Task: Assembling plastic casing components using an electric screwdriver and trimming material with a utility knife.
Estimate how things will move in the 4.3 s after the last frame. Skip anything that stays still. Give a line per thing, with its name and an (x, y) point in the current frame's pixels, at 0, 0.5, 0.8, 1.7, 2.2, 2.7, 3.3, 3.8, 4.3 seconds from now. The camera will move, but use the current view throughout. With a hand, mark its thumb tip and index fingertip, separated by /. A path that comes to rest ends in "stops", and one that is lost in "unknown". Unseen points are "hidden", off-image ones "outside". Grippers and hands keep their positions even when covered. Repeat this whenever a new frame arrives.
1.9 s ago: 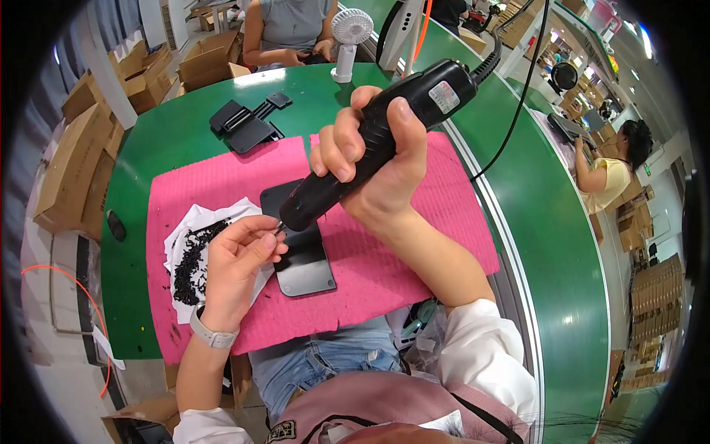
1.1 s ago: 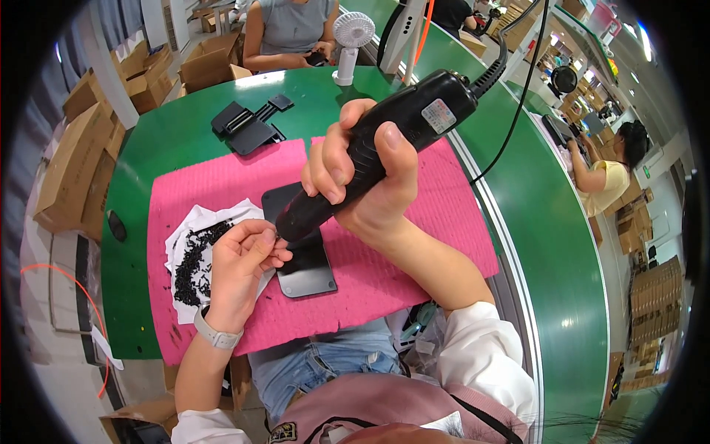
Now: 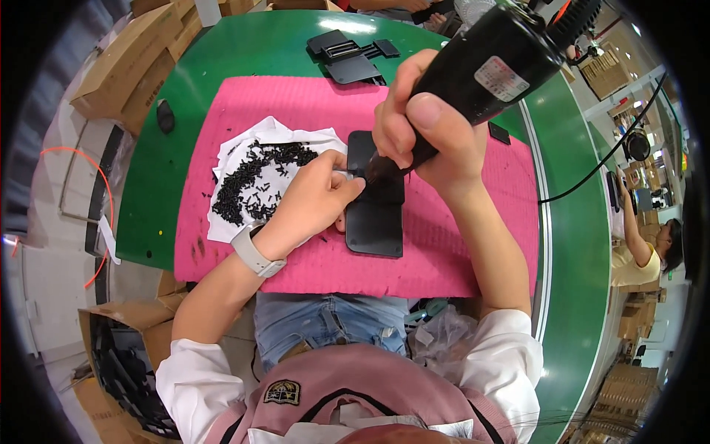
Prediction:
black electric screwdriver: (460, 94) (454, 91) (459, 91) (438, 86) (488, 142) (506, 159) stops
black plastic casing: (375, 196) (374, 196) (374, 197) (376, 202) (399, 188) (384, 198) (169, 239) (126, 372) hidden
left hand: (361, 183)/(353, 176) (360, 184)/(351, 179) (360, 184)/(351, 178) (355, 185)/(350, 175) (373, 208)/(366, 152) (357, 196)/(356, 149) (165, 197)/(185, 215) (146, 361)/(133, 368) (142, 362)/(132, 367)
right hand: (415, 98)/(399, 86) (404, 105)/(388, 91) (408, 106)/(388, 92) (357, 153)/(369, 117) (483, 134)/(503, 113) (379, 217)/(393, 176) (444, 142)/(393, 137) (367, 164)/(366, 168) (350, 169)/(349, 166)

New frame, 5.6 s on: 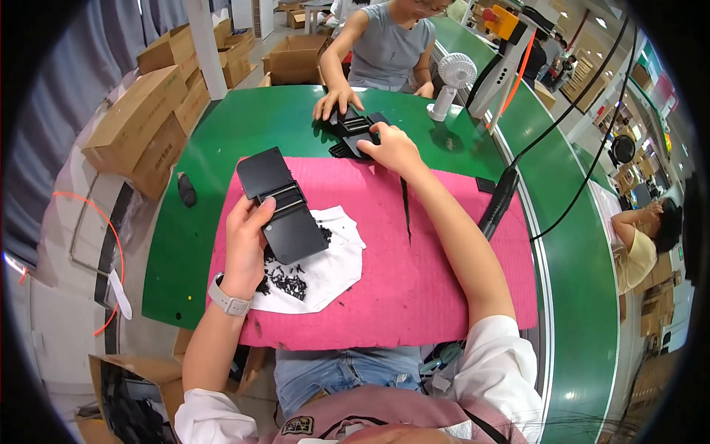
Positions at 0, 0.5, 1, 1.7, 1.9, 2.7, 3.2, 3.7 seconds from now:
black electric screwdriver: (498, 204) (498, 204) (498, 204) (498, 204) (498, 204) (498, 204) (473, 200) (456, 154)
black plastic casing: (281, 204) (283, 205) (301, 210) (320, 230) (328, 239) (389, 264) stops
small black plastic cover: hidden (374, 118) (377, 130) (322, 223) (327, 233) (397, 260) stops
left hand: (271, 197)/(277, 186) (270, 198)/(277, 188) (285, 203)/(294, 193) (305, 217)/(316, 211) (296, 214)/(309, 219) (282, 254)/(277, 252) (283, 244)/(278, 242) (301, 222)/(295, 227)
right hand: (366, 141)/(379, 127) (371, 124)/(386, 118) (377, 136)/(384, 125) (332, 239)/(325, 217) (343, 249)/(339, 227) (484, 215)/(490, 206) (467, 193)/(488, 181) (453, 137)/(440, 116)

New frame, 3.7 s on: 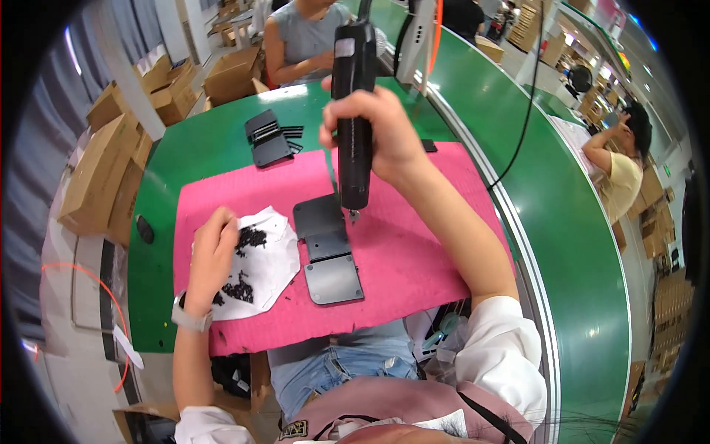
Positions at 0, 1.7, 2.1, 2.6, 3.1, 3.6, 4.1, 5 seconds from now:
black electric screwdriver: (354, 120) (403, 150) (394, 150) (383, 149) (427, 160) (421, 171) (389, 153) (346, 151)
left hand: (238, 227)/(235, 233) (317, 251)/(311, 251) (320, 255)/(311, 252) (321, 253)/(314, 252) (318, 244)/(311, 246) (321, 245)/(323, 236) (295, 223)/(282, 210) (316, 248)/(310, 241)
right hand: (339, 105)/(329, 89) (386, 155)/(358, 134) (351, 176)/(342, 157) (330, 179)/(333, 166) (466, 127)/(407, 112) (459, 125)/(406, 111) (370, 133)/(331, 128) (277, 207)/(277, 181)

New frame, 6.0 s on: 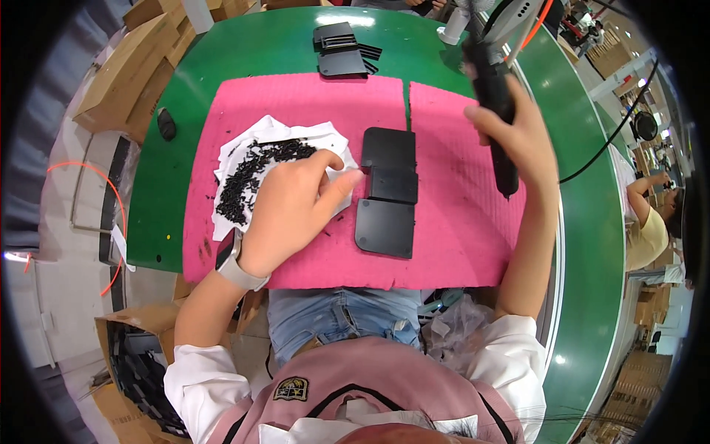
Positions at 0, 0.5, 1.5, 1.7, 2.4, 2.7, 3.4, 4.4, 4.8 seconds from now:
black electric screwdriver: (496, 117) (512, 139) stops
black plastic casing: (387, 191) (394, 196) (421, 270) (417, 293) (365, 298) (251, 258) (217, 289) (443, 268) (444, 257)
black utility knife: (166, 123) (166, 123) (166, 123) (166, 123) (166, 123) (166, 123) (165, 116) (470, 310) (434, 302)
left hand: (359, 181)/(338, 173) (393, 203)/(409, 152) (408, 247)/(397, 186) (423, 313)/(432, 226) (357, 307)/(338, 277) (199, 249)/(237, 230) (197, 300)/(194, 257) (454, 262)/(450, 211) (458, 245)/(462, 209)
right hand: (468, 110)/(478, 87) (430, 210)/(410, 177) (456, 294)/(475, 270) (433, 309)/(447, 283) (466, 269)/(483, 240) (391, 211)/(394, 179) (175, 114)/(180, 109) (458, 323)/(468, 297) (423, 314)/(424, 298)

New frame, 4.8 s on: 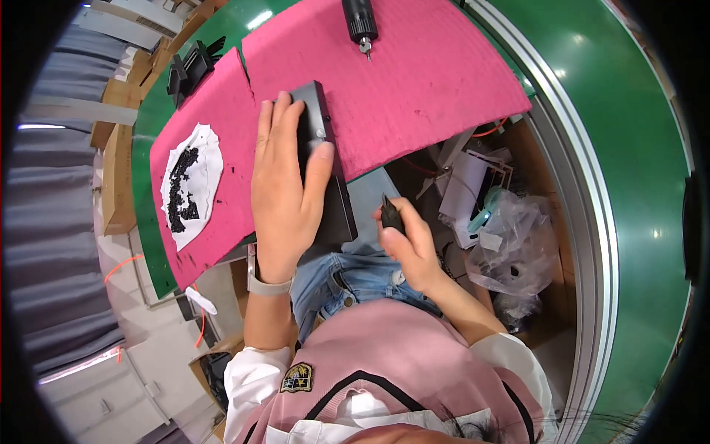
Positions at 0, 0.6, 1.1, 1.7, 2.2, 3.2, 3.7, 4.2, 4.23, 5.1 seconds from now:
black utility knife: (392, 218) (365, 231) (364, 239) (359, 225) (359, 223) (357, 224) (361, 232) (363, 228) (364, 227) (357, 227)
left hand: (320, 143)/(299, 105) (320, 155)/(302, 124) (309, 153)/(302, 123) (309, 153)/(303, 125) (308, 155)/(306, 128) unknown
right hand: (375, 238)/(378, 218) (361, 243)/(361, 215) (356, 251)/(354, 234) (356, 238)/(350, 223) (353, 235)/(353, 212) (348, 241)/(346, 219) (350, 234)/(346, 229) (354, 238)/(360, 227) (355, 239)/(360, 228) (346, 236)/(345, 229)

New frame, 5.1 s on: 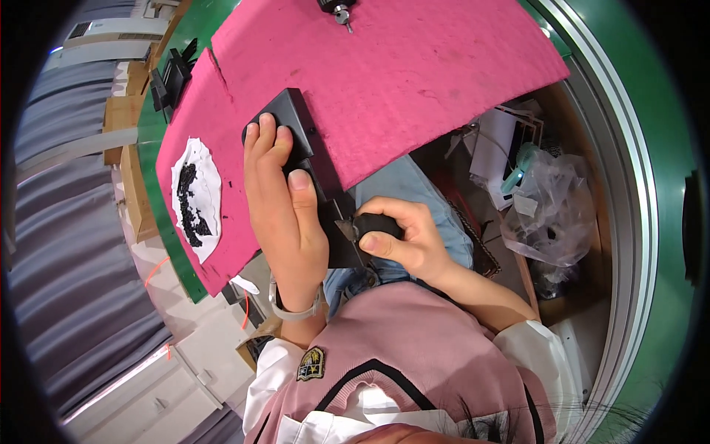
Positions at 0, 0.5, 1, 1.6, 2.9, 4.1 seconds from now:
left hand: (299, 168)/(287, 131) (299, 167)/(290, 131) (299, 167)/(291, 132) (300, 169)/(291, 131) (300, 165)/(293, 132) (278, 147)/(263, 102)
right hand: (360, 243)/(360, 230) (361, 241)/(358, 208) (364, 233)/(365, 223) (357, 246)/(355, 218) (358, 234)/(356, 225) (362, 235)/(378, 237)

